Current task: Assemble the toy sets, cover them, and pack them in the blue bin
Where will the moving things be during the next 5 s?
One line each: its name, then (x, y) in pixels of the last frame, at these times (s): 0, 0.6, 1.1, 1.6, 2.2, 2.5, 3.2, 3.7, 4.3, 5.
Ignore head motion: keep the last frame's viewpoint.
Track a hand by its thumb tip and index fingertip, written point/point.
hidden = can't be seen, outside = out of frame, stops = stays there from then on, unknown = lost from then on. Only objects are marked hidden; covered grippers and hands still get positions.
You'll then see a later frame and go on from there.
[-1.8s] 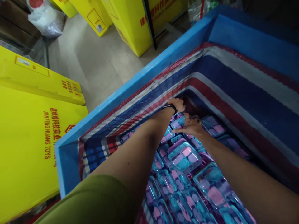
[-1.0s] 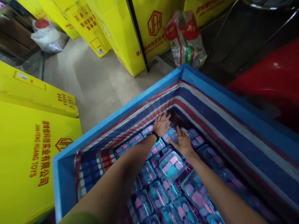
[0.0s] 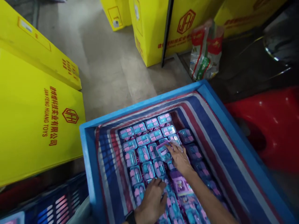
clear-lidded pink and teal toy set: (166, 150) (171, 143) (175, 129) (178, 119) (179, 122) (178, 120) (179, 122) (179, 122) (179, 122) hidden
clear-lidded purple toy set: (180, 184) (180, 184) (180, 184) (180, 184) (180, 184) (180, 184) (180, 184) (182, 183) (179, 176) (182, 121)
left hand: (163, 193)/(167, 188) (164, 186)/(169, 181) (165, 190)/(169, 180) (166, 198)/(167, 183) (161, 194)/(167, 181) (161, 196)/(166, 184) (159, 186)/(163, 180) (158, 201)/(162, 197) (162, 198)/(165, 191) (165, 194)/(168, 189)
right hand: (176, 158)/(163, 145) (176, 150)/(178, 140) unknown

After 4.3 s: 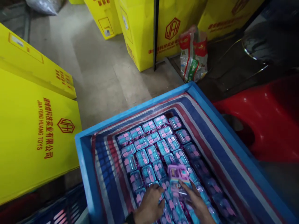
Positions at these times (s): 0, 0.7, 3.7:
clear-lidded purple toy set: (178, 177) (179, 123) (180, 119)
right hand: (180, 181)/(182, 178) (177, 122)/(182, 119) unknown

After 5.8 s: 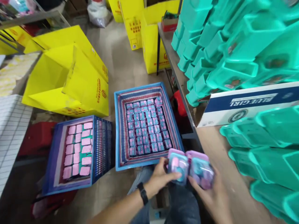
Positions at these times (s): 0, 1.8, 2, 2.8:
clear-lidded pink and teal toy set: (178, 167) (165, 146) stops
clear-lidded pink and teal toy set: (201, 171) (173, 142) stops

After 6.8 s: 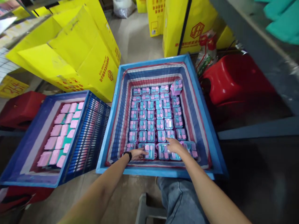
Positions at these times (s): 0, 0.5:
clear-lidded pink and teal toy set: (147, 151) (153, 162)
clear-lidded pink and teal toy set: (164, 151) (168, 161)
left hand: (148, 150)/(148, 152) (161, 146)/(156, 142)

